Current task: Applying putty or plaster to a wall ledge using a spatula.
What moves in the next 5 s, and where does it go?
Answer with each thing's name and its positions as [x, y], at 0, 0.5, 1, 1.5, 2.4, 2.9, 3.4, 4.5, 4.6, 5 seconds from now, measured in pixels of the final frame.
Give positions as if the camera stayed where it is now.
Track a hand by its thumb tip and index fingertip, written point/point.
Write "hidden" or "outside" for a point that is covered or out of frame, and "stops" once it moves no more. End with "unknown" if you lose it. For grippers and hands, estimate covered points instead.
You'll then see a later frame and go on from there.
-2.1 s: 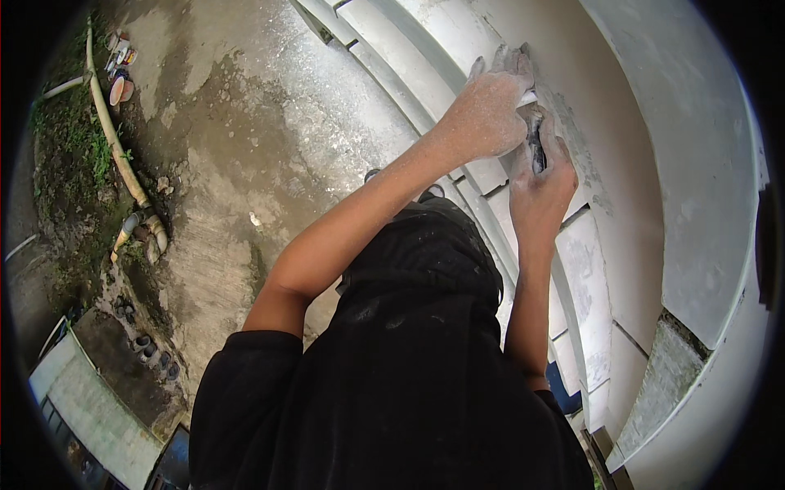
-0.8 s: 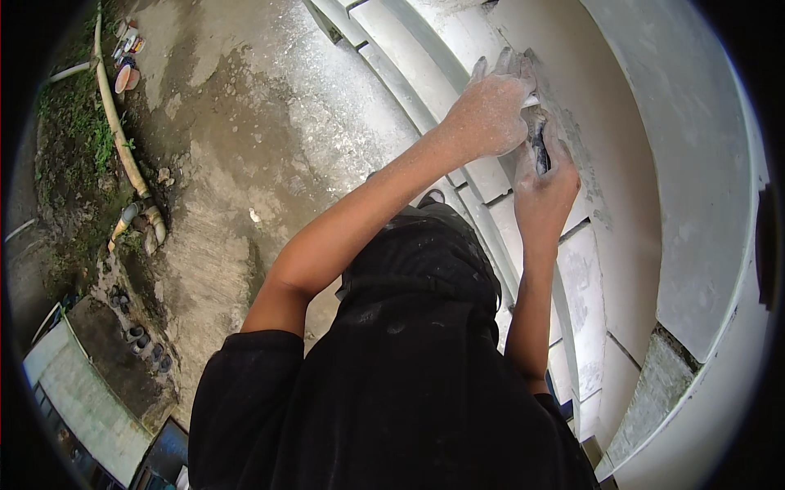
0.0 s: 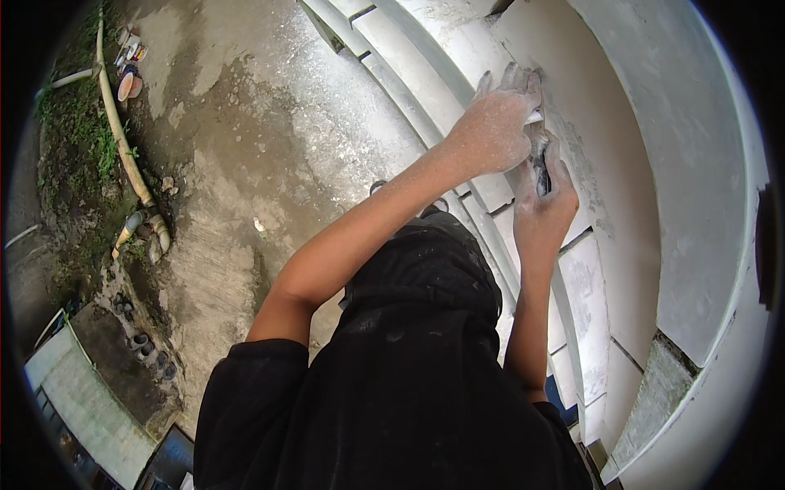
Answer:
metal spatula with dark handle: [540, 140] [541, 134] [528, 112] [549, 135] [559, 184] [565, 187] [568, 177] [550, 134] [560, 159] [561, 180]
small white roll of sandpaper: [534, 118] [536, 114] [524, 95] [544, 118] [555, 171] [561, 174] [564, 165] [539, 120] [548, 143] [551, 167]
left hand: [519, 126]/[531, 95] [518, 132]/[530, 91] [511, 113]/[520, 87] [529, 139]/[533, 104] [549, 176]/[561, 119] [546, 181]/[565, 134] [549, 180]/[563, 133] [526, 144]/[543, 107] [531, 149]/[549, 113] [533, 172]/[553, 110]
right hand: [527, 170]/[542, 139] [529, 165]/[542, 134] [524, 150]/[540, 114] [539, 160]/[551, 135] [548, 202]/[569, 169] [550, 212]/[567, 182] [555, 205]/[571, 175] [546, 170]/[562, 138] [548, 173]/[565, 144] [549, 197]/[566, 168]

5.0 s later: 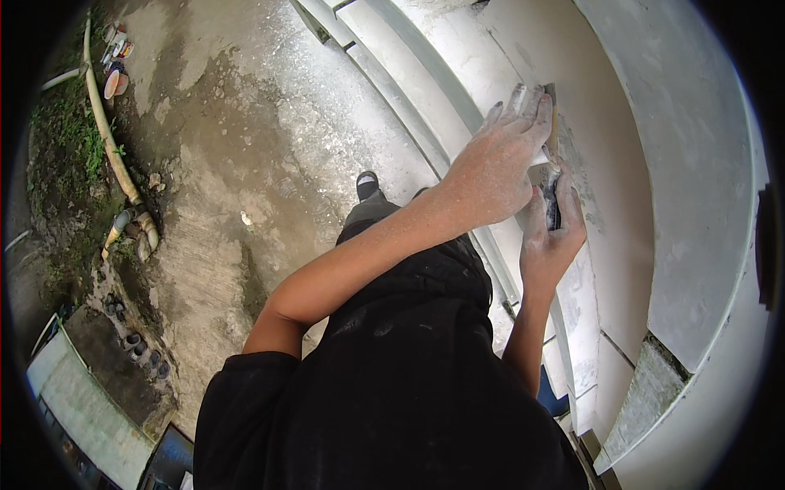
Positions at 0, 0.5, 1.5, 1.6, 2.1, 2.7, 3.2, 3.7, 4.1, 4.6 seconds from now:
metal spatula with dark handle: [549, 171] [557, 179] [544, 143] [554, 149] [554, 175] [547, 169] [547, 161] stops
small white roll of sandpaper: [538, 158] [549, 168] [538, 130] [549, 136] [544, 164] [539, 157] [541, 147] [543, 143] [545, 148] [537, 142]
left hand: [520, 163]/[541, 99] [529, 164]/[546, 127] [526, 139]/[536, 95] [535, 139]/[539, 88] [525, 177]/[545, 121] [525, 173]/[537, 127] [515, 163]/[535, 124] [523, 160]/[539, 105] [526, 152]/[539, 103] [519, 144]/[533, 103]
right hand: [536, 189]/[554, 159] [541, 190]/[560, 161] [540, 170]/[555, 134] [544, 164]/[560, 128] [545, 192]/[559, 163] [543, 190]/[557, 157] [541, 186]/[556, 152] [536, 179]/[552, 148] [535, 178]/[553, 146] [534, 175]/[548, 143]

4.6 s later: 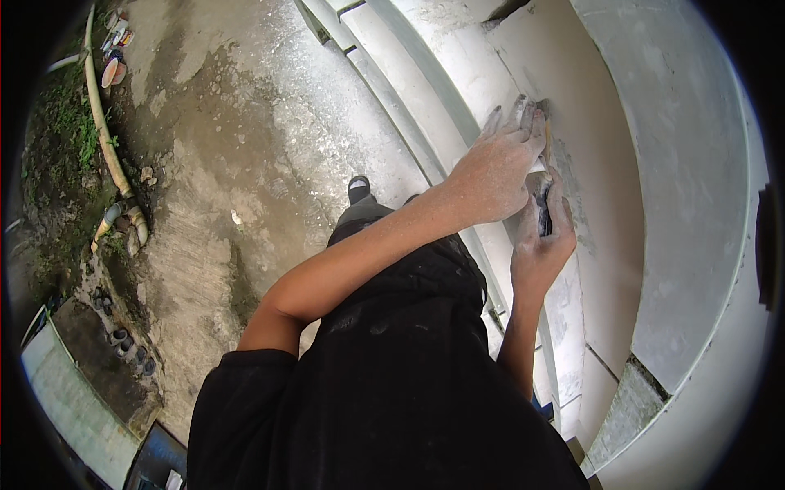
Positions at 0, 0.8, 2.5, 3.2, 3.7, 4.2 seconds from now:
metal spatula with dark handle: [542, 181] [540, 177] [534, 160] [527, 131] [526, 128] [524, 114]
small white roll of sandpaper: [537, 165] [537, 163] [530, 141] [523, 118] [523, 116] [518, 100]
left hand: [519, 166]/[537, 126] [528, 157]/[535, 104] [503, 157]/[527, 113] [509, 130]/[515, 69] [507, 135]/[516, 93] [504, 122]/[513, 81]
right hand: [531, 197]/[548, 167] [529, 194]/[546, 162] [520, 179]/[533, 152] [515, 136]/[528, 112] [520, 139]/[530, 111] [513, 131]/[523, 104]

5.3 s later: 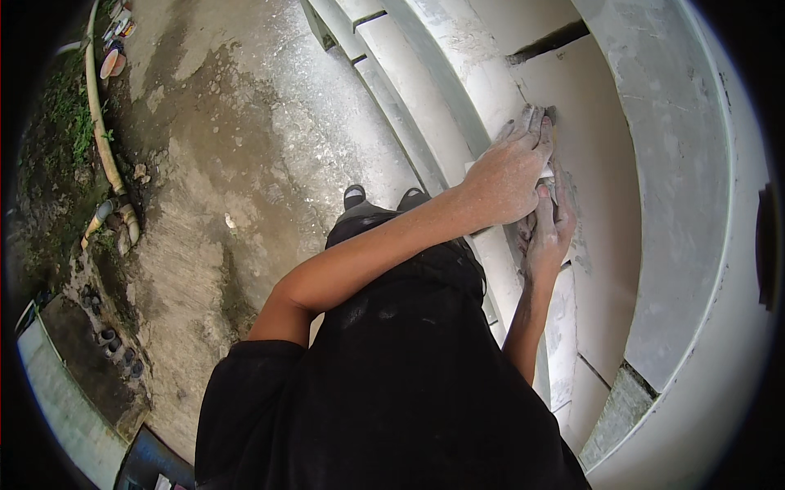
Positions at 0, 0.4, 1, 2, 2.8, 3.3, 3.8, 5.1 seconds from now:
metal spatula with dark handle: [549, 183] [557, 200] [557, 193] [567, 161] [565, 134] [571, 137] [574, 132] [554, 193]
small white roll of sandpaper: [545, 173] [550, 191] [548, 182] [556, 151] [556, 122] [562, 126] [567, 119] [517, 158]
left hand: [540, 189]/[545, 132] [546, 205]/[554, 148] [539, 190]/[555, 150] [547, 160]/[560, 119] [546, 128]/[555, 84] [555, 142]/[564, 87] [561, 140]/[567, 85] [510, 175]/[535, 132]
right hand: [544, 183]/[557, 160] [549, 204]/[555, 181] [547, 194]/[555, 173] [559, 164]/[567, 142] [556, 140]/[562, 121] [559, 144]/[569, 124] [560, 140]/[573, 120] [539, 218]/[552, 193]

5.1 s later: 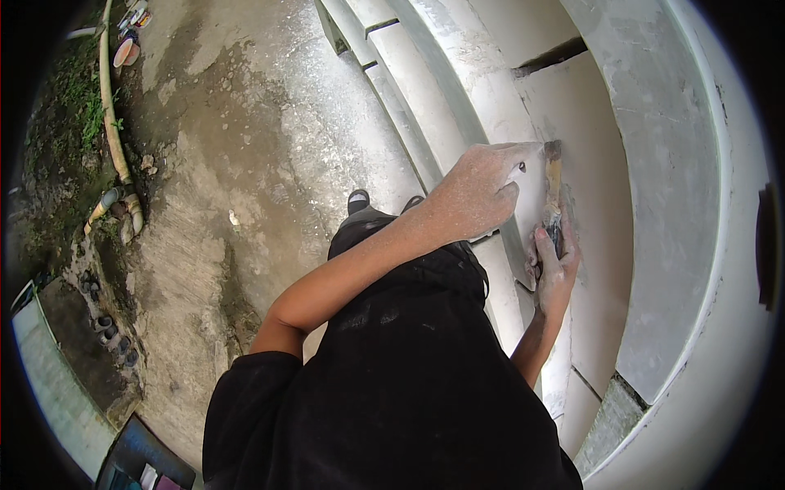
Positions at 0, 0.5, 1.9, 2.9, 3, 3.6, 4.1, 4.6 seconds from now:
metal spatula with dark handle: [553, 206] [551, 214] [557, 258] [561, 254] [557, 218] [558, 257] [550, 248] [554, 235]
small white roll of sandpaper: [518, 169] [542, 213] [552, 250] [555, 257] [551, 219] [547, 255] [540, 245] [549, 232]
left hand: [510, 185]/[536, 145] [537, 213]/[554, 164] [541, 257]/[561, 219] [547, 255]/[568, 203] [542, 233]/[564, 185] [539, 254]/[569, 206] [535, 252]/[556, 204] [540, 244]/[556, 212]
right hand: [538, 230]/[552, 205] [542, 215]/[552, 191] [551, 261]/[559, 241] [555, 257]/[564, 234] [551, 224]/[567, 203] [552, 261]/[558, 240] [543, 257]/[549, 236] [548, 240]/[557, 221]

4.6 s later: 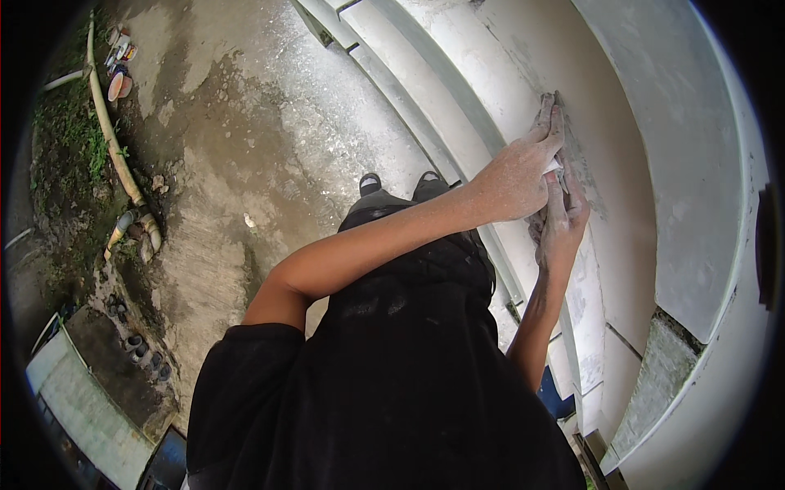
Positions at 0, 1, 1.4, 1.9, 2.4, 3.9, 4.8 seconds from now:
metal spatula with dark handle: [558, 169] [560, 168] [564, 178] [559, 168] [558, 149] [563, 169] [569, 181]
small white roll of sandpaper: [551, 165] [548, 169] [551, 178] [547, 168] [547, 142] [550, 166] [469, 100]
left hand: [544, 180]/[554, 143] [543, 164]/[555, 117] [542, 182]/[562, 134] [536, 173]/[560, 124] [535, 155]/[553, 114] [545, 164]/[563, 110] [455, 112]/[503, 61]
right hand: [551, 174]/[559, 156] [551, 175]/[557, 155] [560, 180]/[568, 158] [550, 173]/[557, 155] [550, 155]/[556, 143] [554, 168]/[564, 144] [560, 189]/[566, 158]

